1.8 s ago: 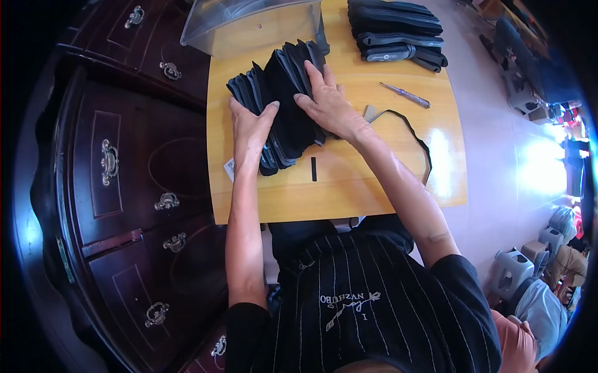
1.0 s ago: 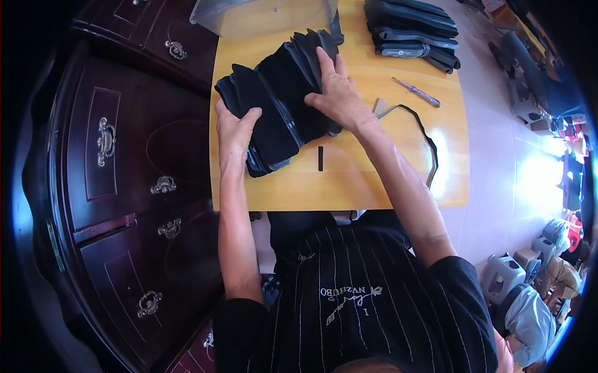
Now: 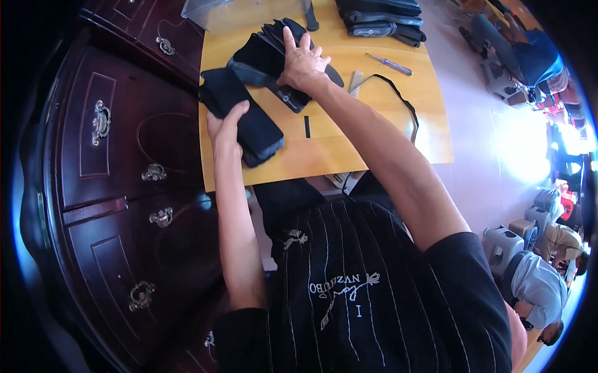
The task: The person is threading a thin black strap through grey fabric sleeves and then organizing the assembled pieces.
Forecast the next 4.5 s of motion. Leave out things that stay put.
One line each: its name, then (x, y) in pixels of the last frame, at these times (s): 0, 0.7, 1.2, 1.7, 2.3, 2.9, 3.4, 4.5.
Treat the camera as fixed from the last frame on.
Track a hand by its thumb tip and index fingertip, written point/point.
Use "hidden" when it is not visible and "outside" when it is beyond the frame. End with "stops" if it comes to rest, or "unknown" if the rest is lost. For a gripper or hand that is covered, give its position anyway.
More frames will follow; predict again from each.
stack of black and grey fabric sleeves: (245, 114) (241, 105) (251, 91) (257, 84) (258, 86) (263, 84) (252, 96) (262, 51)
thick stack of black and grey fabric sleeves: (276, 61) (282, 66) (291, 59) (293, 58) (292, 57) (281, 49) (276, 60) (306, 67)
left hand: (251, 100)/(228, 95) (232, 90)/(247, 87) (245, 80)/(250, 78) (252, 74)/(258, 72) (246, 79)/(260, 72) (267, 76)/(253, 67) (241, 87)/(253, 79) (264, 44)/(262, 38)
right hand: (281, 79)/(292, 28) (277, 57)/(303, 29) (285, 54)/(316, 41) (285, 73)/(317, 32) (297, 55)/(316, 36) (275, 69)/(301, 26) (269, 74)/(297, 31) (281, 27)/(277, 14)

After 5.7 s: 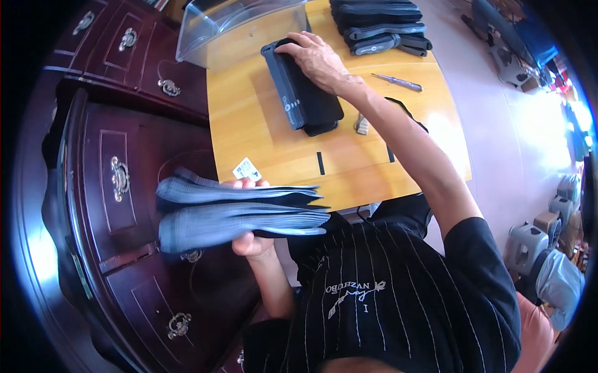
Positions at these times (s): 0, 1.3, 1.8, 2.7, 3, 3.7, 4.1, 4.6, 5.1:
stack of black and grey fabric sleeves: (238, 213) (230, 188) (250, 169) (247, 198) (260, 209) (263, 203) (262, 206) (261, 207) (266, 205)
thick stack of black and grey fabric sleeves: (304, 89) (296, 105) stops
left hand: (241, 236)/(225, 180) (244, 215)/(235, 163) (263, 196)/(250, 158) (270, 201)/(263, 178) (270, 219)/(265, 182) (283, 217)/(281, 195) (278, 216)/(272, 194) (276, 212)/(272, 194) (274, 216)/(272, 194)
right hand: (292, 57)/(277, 49) (265, 215)/(247, 149) (277, 208)/(263, 149) (292, 226)/(268, 179) (288, 227)/(285, 192) (296, 206)/(290, 190) (295, 199)/(292, 191) (286, 229)/(286, 192) (297, 201)/(294, 186)

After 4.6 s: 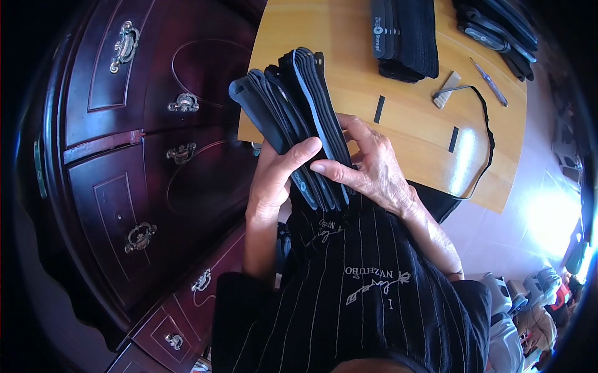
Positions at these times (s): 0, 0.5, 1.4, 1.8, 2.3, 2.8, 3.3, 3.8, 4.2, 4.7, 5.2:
stack of black and grey fabric sleeves: (294, 126) (299, 126) (230, 179) (291, 148) (292, 146) (301, 135) (297, 136) (287, 153) (289, 144) (257, 156) (306, 112)
left hand: (313, 139)/(313, 116) (304, 143)/(310, 116) (232, 187)/(261, 145) (266, 152)/(294, 131) (292, 153)/(299, 131) (320, 149)/(318, 128) (283, 155)/(283, 137) (255, 169)/(258, 146) (287, 164)/(274, 143) (271, 165)/(281, 152) (304, 114)/(294, 102)
right hand: (317, 166)/(330, 121) (341, 138)/(341, 118) (383, 143)/(387, 110) (327, 147)/(340, 114) (331, 155)/(344, 122) (333, 145)/(351, 115) (335, 150)/(351, 111) (322, 160)/(323, 125) (324, 162)/(338, 113) (366, 156)/(385, 108) (331, 128)/(355, 86)

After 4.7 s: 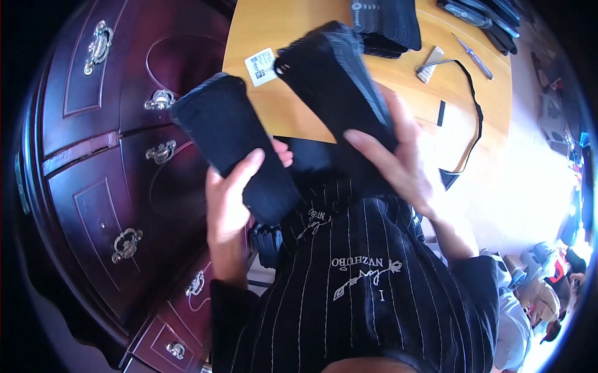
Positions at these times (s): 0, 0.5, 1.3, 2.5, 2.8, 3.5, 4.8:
stack of black and grey fabric sleeves: (238, 145) (289, 94) (294, 92) (308, 77) (302, 78) (361, 58) (361, 58)
left hand: (253, 152)/(263, 139) (284, 97)/(273, 88) (268, 93)/(289, 85) (292, 85)/(265, 69) (278, 77)/(256, 63) (265, 54)/(218, 27) (394, 14)/outside
right hand: (352, 134)/(368, 85) (313, 110)/(335, 66) (297, 116)/(332, 69) (309, 93)/(336, 52) (309, 79)/(333, 43) (394, 40)/(413, 8) (419, 20)/(413, 10)

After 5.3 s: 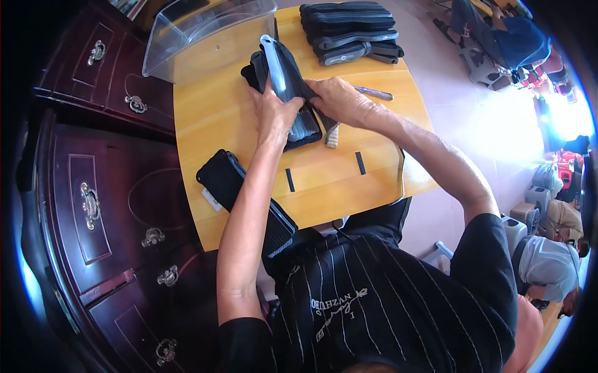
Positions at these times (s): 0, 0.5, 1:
thin bunch of grey fabric sleeves: (306, 91) (379, 53) (342, 49)
left hand: (302, 99)/(277, 70) (292, 101)/(268, 65) (291, 98)/(264, 70)
right hand: (313, 98)/(307, 84) (405, 48)/(393, 33) (366, 78)/(360, 55)

